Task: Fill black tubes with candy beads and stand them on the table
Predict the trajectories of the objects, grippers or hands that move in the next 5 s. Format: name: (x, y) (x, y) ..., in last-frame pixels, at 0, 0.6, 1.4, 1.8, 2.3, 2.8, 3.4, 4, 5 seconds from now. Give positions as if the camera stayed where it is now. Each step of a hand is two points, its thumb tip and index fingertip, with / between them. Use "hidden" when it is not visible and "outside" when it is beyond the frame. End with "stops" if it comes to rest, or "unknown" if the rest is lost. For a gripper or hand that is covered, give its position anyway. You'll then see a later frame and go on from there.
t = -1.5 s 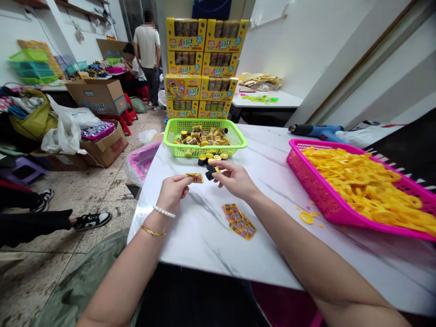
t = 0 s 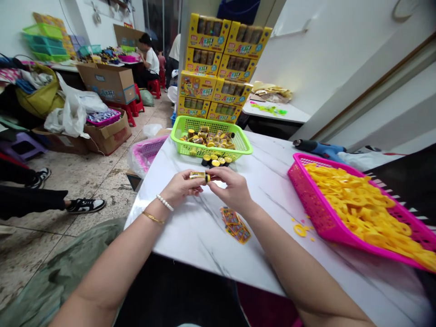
printed yellow label sleeve: (198, 176) (197, 181) (200, 186) (204, 173) hidden hidden hidden hidden hidden
black tube with yellow cap: (204, 178) (200, 181) (201, 187) (206, 174) hidden hidden hidden hidden hidden
printed yellow label sleeve: hidden hidden hidden hidden (229, 214) (208, 189) (206, 191) (207, 184) (207, 180)
left hand: (207, 179)/(203, 178) (204, 172)/(203, 183) (203, 172)/(199, 185) (197, 168)/(203, 183) (209, 184)/(207, 190) (207, 193)/(204, 190) (201, 192)/(202, 193) (203, 185)/(201, 187) (204, 176)/(203, 183)
right hand: (209, 183)/(205, 174) (202, 187)/(201, 175) (203, 185)/(206, 185) (208, 168)/(209, 165) (231, 214)/(230, 213) (209, 193)/(207, 183) (209, 186)/(211, 186) (209, 186)/(210, 188) (212, 174)/(210, 187)

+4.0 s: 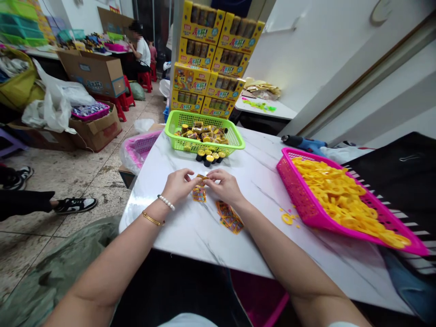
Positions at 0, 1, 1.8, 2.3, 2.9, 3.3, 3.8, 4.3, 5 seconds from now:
printed yellow label sleeve: (202, 178) (202, 174) (204, 174) (202, 173) (202, 174) (196, 175) (196, 170) (192, 173) (186, 162)
left hand: (199, 179)/(196, 181) (199, 170)/(198, 177) (198, 170)/(196, 171) (194, 172)/(193, 169) (201, 172)/(200, 173) (200, 176)/(195, 186) (194, 167)/(189, 171) (191, 164)/(189, 170) (187, 160)/(187, 163)
right hand: (204, 179)/(205, 182) (208, 168)/(205, 180) (203, 173)/(206, 179) (204, 171)/(205, 182) (198, 177)/(202, 182) (194, 173)/(196, 179) (196, 156)/(198, 164) (210, 161)/(209, 154) (204, 157)/(209, 158)

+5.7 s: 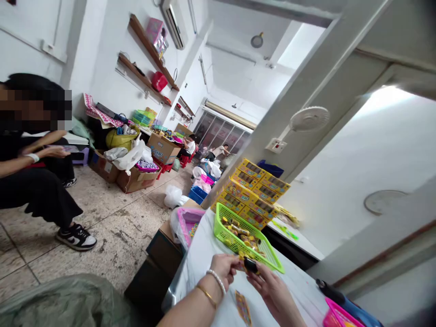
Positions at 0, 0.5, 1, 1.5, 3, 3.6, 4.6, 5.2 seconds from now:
printed yellow label sleeve: (240, 264) (238, 262) (242, 267) (247, 262) (253, 275) (250, 273) (264, 292) (264, 295)
black tube with yellow cap: (251, 265) (252, 264) (251, 271) (253, 264) (257, 276) (253, 275) (267, 296) (266, 299)
left hand: (246, 260)/(238, 261) (238, 255)/(233, 258) (244, 259)/(239, 261) (246, 257)/(239, 258) (258, 265)/(253, 275) (256, 264)/(252, 278) (267, 278)/(259, 297) (268, 282)/(261, 298)
right hand: (256, 264)/(251, 262) (258, 265)/(256, 258) (256, 267)/(252, 266) (252, 265)/(254, 263) (259, 283)/(256, 270) (256, 282)/(255, 271) (272, 299)/(270, 297) (271, 304)/(271, 299)

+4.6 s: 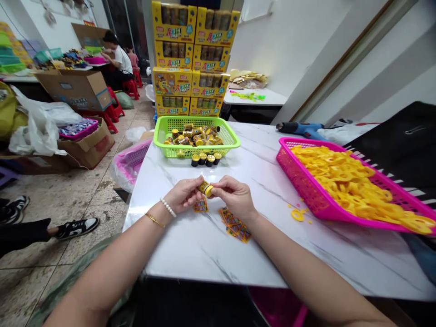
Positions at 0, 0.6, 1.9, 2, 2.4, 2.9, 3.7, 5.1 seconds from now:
left hand: (206, 173)/(204, 193) (207, 176)/(206, 193) (211, 189)/(207, 192) (210, 189)/(207, 191) (210, 190)/(206, 186) (205, 182)/(208, 195) (191, 171)/(188, 177) (206, 178)/(203, 191)

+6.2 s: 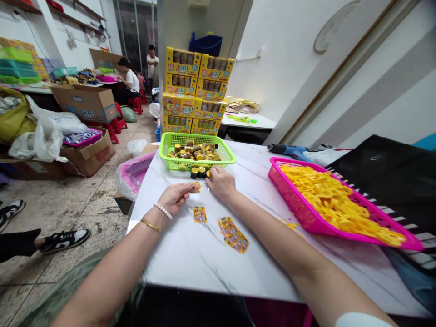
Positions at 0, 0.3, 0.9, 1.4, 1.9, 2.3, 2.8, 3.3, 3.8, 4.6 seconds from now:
printed yellow label sleeve: (196, 187) (193, 185) (194, 187) (201, 187) (198, 195) (202, 194) (200, 198) (199, 200) hidden hidden
black tube with yellow cap: (208, 174) (210, 177) (204, 185) (208, 186) (202, 195) (205, 194) (202, 199) (201, 201) hidden hidden
left hand: (196, 186)/(195, 187) (193, 184)/(192, 185) (194, 184)/(193, 185) (200, 185)/(198, 182) (207, 196)/(204, 190) (206, 191)/(202, 189) (203, 186)/(200, 200) (205, 187)/(200, 202) (194, 184)/(190, 190) (207, 191)/(199, 197)
right hand: (208, 179)/(209, 176) (209, 178)/(209, 173) (203, 183)/(209, 183) (204, 191)/(207, 181) (204, 201)/(204, 192) (202, 200)/(207, 191) (205, 199)/(207, 195) (202, 203)/(204, 199) (203, 177)/(202, 170) (202, 195)/(206, 189)

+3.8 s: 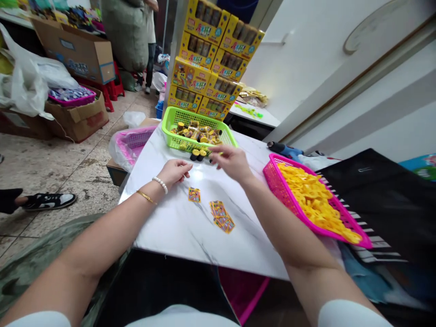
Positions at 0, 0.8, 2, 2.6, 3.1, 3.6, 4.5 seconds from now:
black tube with yellow cap: (216, 157) (216, 157) (216, 157) (216, 155) (216, 166) (214, 171) (215, 173)
left hand: (195, 163)/(190, 169) (208, 172)/(198, 176) (209, 171)/(201, 172) (203, 168)/(193, 171) (205, 173)/(199, 171) (200, 170)/(200, 170) (206, 168)/(203, 171)
right hand: (207, 157)/(206, 150) (203, 175)/(206, 170) (202, 173)/(203, 184) (213, 155)/(221, 158) (221, 165)/(216, 166) (221, 171)/(218, 169) (213, 174)/(221, 173)

